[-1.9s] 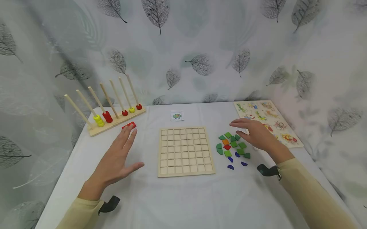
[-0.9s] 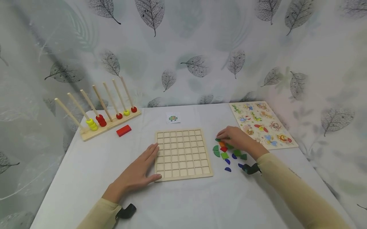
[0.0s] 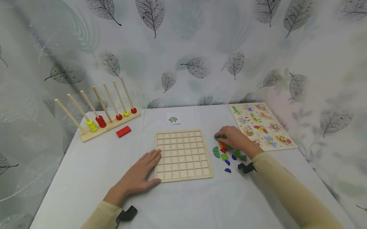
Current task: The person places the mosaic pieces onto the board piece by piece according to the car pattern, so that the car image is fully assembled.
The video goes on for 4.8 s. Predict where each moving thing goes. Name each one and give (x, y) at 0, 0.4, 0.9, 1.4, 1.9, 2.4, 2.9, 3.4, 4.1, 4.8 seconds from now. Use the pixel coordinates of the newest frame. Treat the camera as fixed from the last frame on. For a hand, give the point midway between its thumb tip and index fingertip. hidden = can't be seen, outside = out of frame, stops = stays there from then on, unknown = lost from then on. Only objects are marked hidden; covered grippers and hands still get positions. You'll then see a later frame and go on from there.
dark green quarter-circle tile: (217, 138) (217, 137) (215, 138) (214, 137) (212, 135) (205, 134) (198, 134) (189, 136) (179, 139) (174, 145)
right hand: (218, 139) (218, 137) (217, 138) (216, 137) (214, 135) (207, 135) (200, 135) (191, 137) (181, 140) (175, 145)

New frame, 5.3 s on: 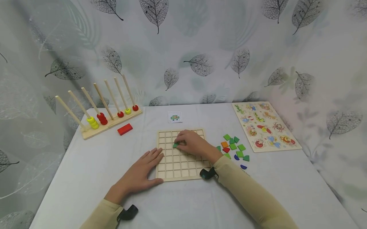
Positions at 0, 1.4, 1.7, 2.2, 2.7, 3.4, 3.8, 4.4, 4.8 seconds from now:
right hand: (177, 146) (190, 139) (201, 134) (216, 131) (227, 130) (230, 135) (227, 137) stops

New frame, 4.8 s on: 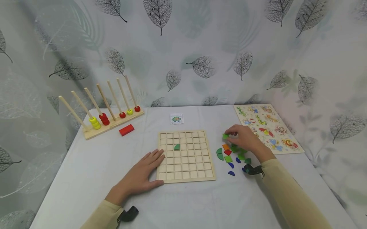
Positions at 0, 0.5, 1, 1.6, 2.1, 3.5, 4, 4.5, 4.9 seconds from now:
light green square tile: (225, 137) (220, 135) (215, 135) (204, 136) (196, 137) (183, 146) stops
right hand: (227, 138) (223, 136) (217, 136) (206, 137) (198, 138) (185, 147) (184, 147) (192, 142) (204, 139)

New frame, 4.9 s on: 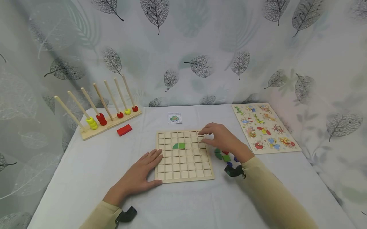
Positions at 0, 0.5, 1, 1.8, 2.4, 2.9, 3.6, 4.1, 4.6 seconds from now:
dark green quarter-circle tile: (236, 141) (236, 141) (236, 141) (236, 142) (238, 140) (237, 141) (231, 137) (218, 136) (203, 139)
right hand: (202, 139) (217, 138) (231, 137) (239, 141) (239, 142) (239, 142) (232, 138) (220, 138) (205, 140)

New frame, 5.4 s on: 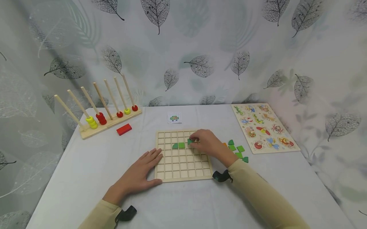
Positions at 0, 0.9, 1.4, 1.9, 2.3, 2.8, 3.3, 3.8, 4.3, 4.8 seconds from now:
dark green quarter-circle tile: (217, 150) (217, 150) (217, 150) (217, 150) (217, 150) (217, 150) (217, 150) (216, 149) (214, 148) (211, 144)
right hand: (192, 143) (189, 146) (189, 146) (201, 138) (211, 138) (218, 145) (217, 149) (217, 149) (215, 149) (213, 145)

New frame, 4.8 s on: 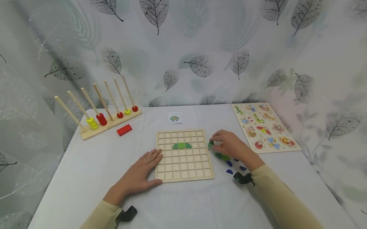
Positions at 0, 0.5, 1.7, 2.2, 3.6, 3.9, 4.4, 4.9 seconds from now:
dark green quarter-circle tile: (210, 144) (202, 141) (177, 144) (171, 150) (168, 154) stops
right hand: (213, 145) (205, 143) (179, 148) (172, 151) (170, 154) (170, 155) (176, 152) (189, 146)

